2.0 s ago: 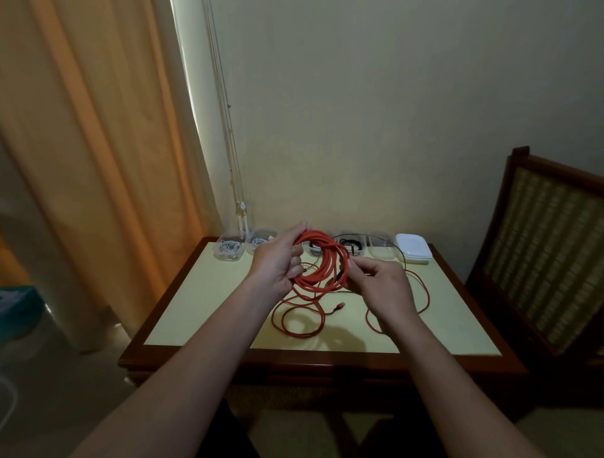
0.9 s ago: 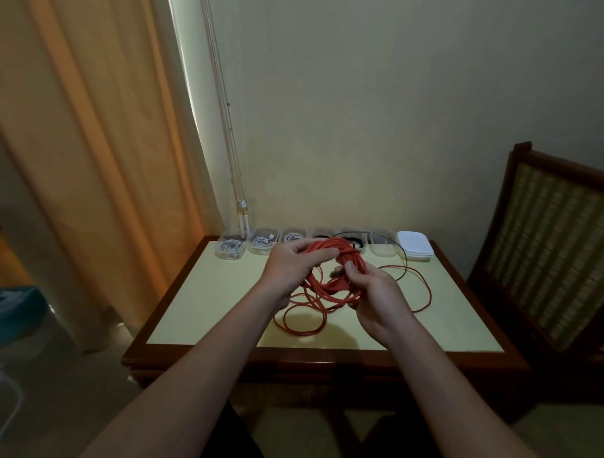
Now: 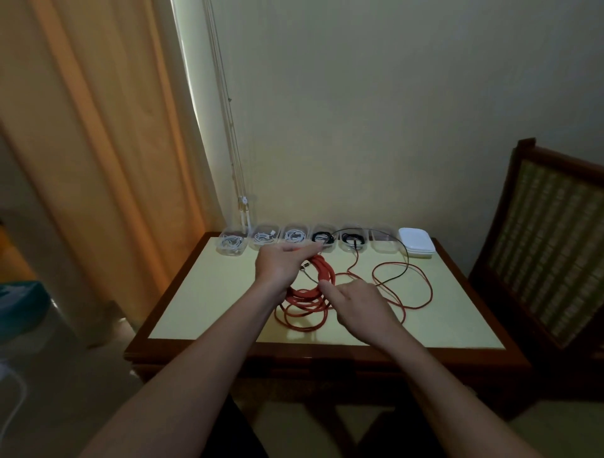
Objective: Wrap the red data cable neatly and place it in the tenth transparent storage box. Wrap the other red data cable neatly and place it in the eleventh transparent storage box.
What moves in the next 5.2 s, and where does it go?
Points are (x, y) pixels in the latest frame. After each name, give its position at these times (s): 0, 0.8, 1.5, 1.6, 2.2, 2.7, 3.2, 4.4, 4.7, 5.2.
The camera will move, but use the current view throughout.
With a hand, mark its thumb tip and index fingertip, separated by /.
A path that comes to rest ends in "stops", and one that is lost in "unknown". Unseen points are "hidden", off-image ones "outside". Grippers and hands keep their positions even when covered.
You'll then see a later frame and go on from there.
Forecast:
red data cable: (310, 280) (333, 272) (347, 291) (354, 284) (367, 244) (351, 233) stops
dark metallic data cable: (405, 248) (405, 248) (405, 248) (405, 248) (405, 248) (405, 248) (405, 248) (405, 248) (405, 248) (366, 229)
left hand: (326, 241)/(317, 250) (333, 231)/(325, 241) (326, 273)/(337, 294) (329, 275)/(332, 296) (328, 272)/(312, 258) (325, 276)/(311, 253) (326, 277)/(312, 255) (325, 276)/(313, 254) (326, 275)/(311, 253) (326, 279)/(320, 249)
right hand: (321, 283)/(341, 311) (354, 272)/(333, 281) (367, 280)/(354, 285) (375, 277)/(362, 282) (378, 238)/(372, 239) (366, 239)/(355, 231) (353, 242)/(349, 244) (353, 240)/(355, 243) (344, 239)/(338, 231) (336, 243)/(330, 243)

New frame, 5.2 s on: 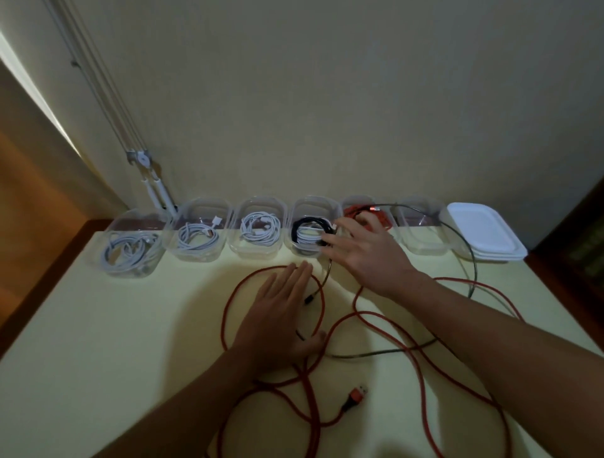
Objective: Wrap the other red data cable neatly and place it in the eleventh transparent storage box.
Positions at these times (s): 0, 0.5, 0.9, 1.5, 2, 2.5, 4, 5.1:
dark metallic data cable: (474, 274) (489, 321) (421, 262) (558, 345) hidden hidden hidden hidden
left hand: (325, 333)/(310, 265) (305, 264)/(312, 262) (331, 239)/(338, 253) (170, 219)/(192, 213) (78, 127)/(86, 68) outside unknown
right hand: (342, 248)/(330, 247) (382, 212)/(360, 209) (415, 259)/(420, 266) (546, 379)/(575, 416) unknown

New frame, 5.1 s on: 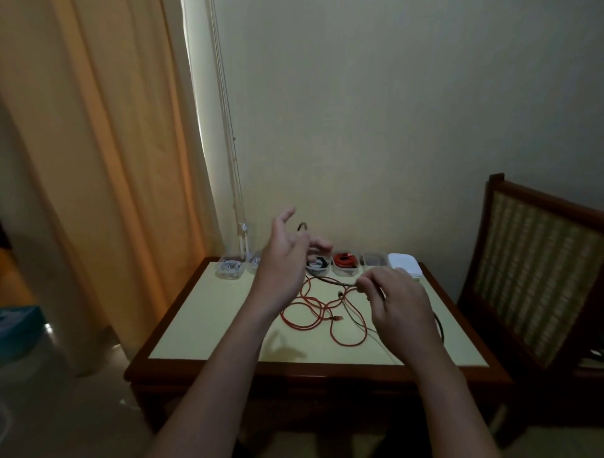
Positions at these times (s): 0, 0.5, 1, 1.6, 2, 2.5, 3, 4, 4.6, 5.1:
dark metallic data cable: (344, 284) (351, 261) (348, 262) (325, 223) (298, 217) (342, 249) (356, 262) (342, 245) (293, 219) (358, 258)
left hand: (305, 228)/(295, 204) (338, 243)/(356, 225) (335, 231)/(350, 224) (299, 211)/(300, 206) (262, 215)/(259, 201) (327, 214)/(332, 194) (354, 222)/(373, 217) (323, 211)/(338, 208) (257, 204)/(265, 188) (346, 236)/(361, 235)
right hand: (361, 277)/(363, 292) (356, 221)/(346, 236) (360, 220)/(348, 247) (387, 222)/(385, 243) (404, 240)/(405, 248) (374, 230)/(374, 257) (389, 214)/(365, 250) (380, 224)/(368, 262) (387, 256)/(385, 267) (378, 239)/(375, 260)

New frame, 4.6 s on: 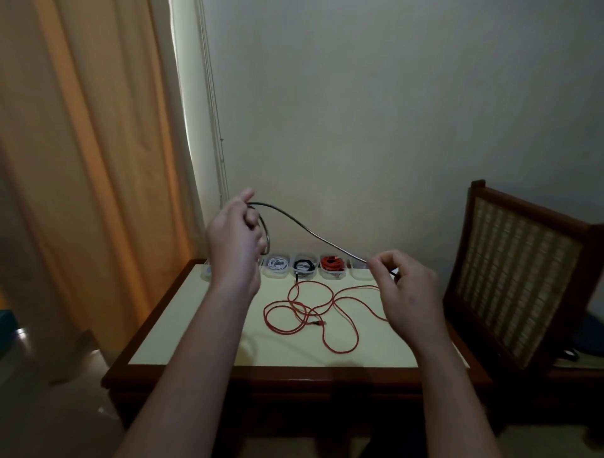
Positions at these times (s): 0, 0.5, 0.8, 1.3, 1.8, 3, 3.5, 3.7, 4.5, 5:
dark metallic data cable: (278, 222) (343, 262) (345, 269) (344, 270) (331, 263) (333, 288) (347, 295) (343, 294) (321, 285) (325, 282)
left hand: (243, 207)/(250, 191) (331, 240)/(346, 239) (343, 227)/(364, 232) (341, 228)/(363, 233) (316, 223)/(331, 226) (345, 250)/(356, 260) (347, 258)/(371, 258) (342, 256)/(366, 258) (326, 248)/(340, 251) (329, 245)/(342, 248)
right hand: (371, 260)/(370, 270) (362, 243)/(359, 264) (375, 233)/(354, 255) (370, 234)/(364, 277) (366, 242)/(359, 277) (361, 264)/(350, 264) (366, 271)/(359, 265) (363, 274)/(361, 265) (331, 296)/(329, 301) (361, 279)/(357, 274)

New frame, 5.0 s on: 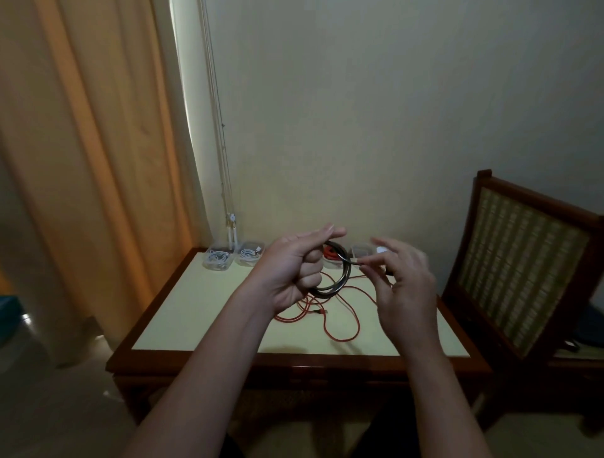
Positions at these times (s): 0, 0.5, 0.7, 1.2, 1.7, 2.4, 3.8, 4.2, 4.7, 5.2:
dark metallic data cable: (328, 269) (336, 272) (335, 270) (336, 272) (319, 269) (356, 270) (363, 258) stops
left hand: (332, 232)/(346, 236) (336, 236)/(348, 233) (332, 237)/(346, 237) (335, 234)/(343, 240) (323, 228)/(330, 235) (333, 242)/(332, 254) (322, 299)/(314, 283) (317, 300)/(312, 284) (301, 322)/(297, 310) (295, 320)/(297, 313)
right hand: (364, 267)/(361, 262) (360, 263)/(353, 257) (354, 268)/(351, 260) (329, 267)/(328, 271) (329, 283)/(320, 278) (364, 274)/(367, 269) (362, 259)/(358, 257) (340, 301)/(340, 294) (317, 321)/(320, 321) (305, 316)/(305, 315)

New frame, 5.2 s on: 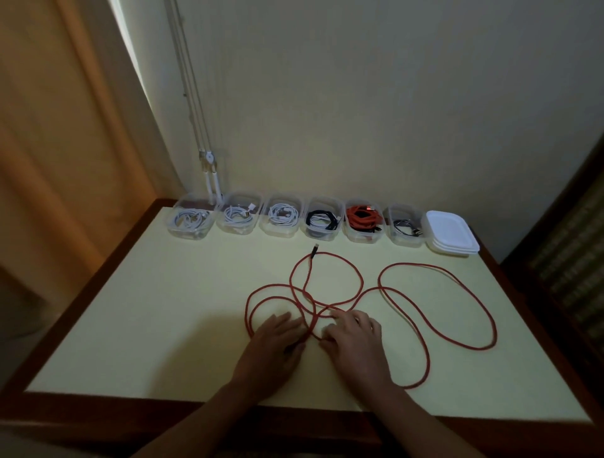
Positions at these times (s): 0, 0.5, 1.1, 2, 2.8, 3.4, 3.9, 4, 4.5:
red data cable: (351, 308) (356, 303) (391, 417) outside outside outside outside outside outside
left hand: (305, 343)/(308, 324) (322, 283)/(312, 267) (372, 245)/(420, 246) unknown
right hand: (322, 335)/(320, 328) (329, 309)/(324, 306) (508, 260)/(462, 322) unknown

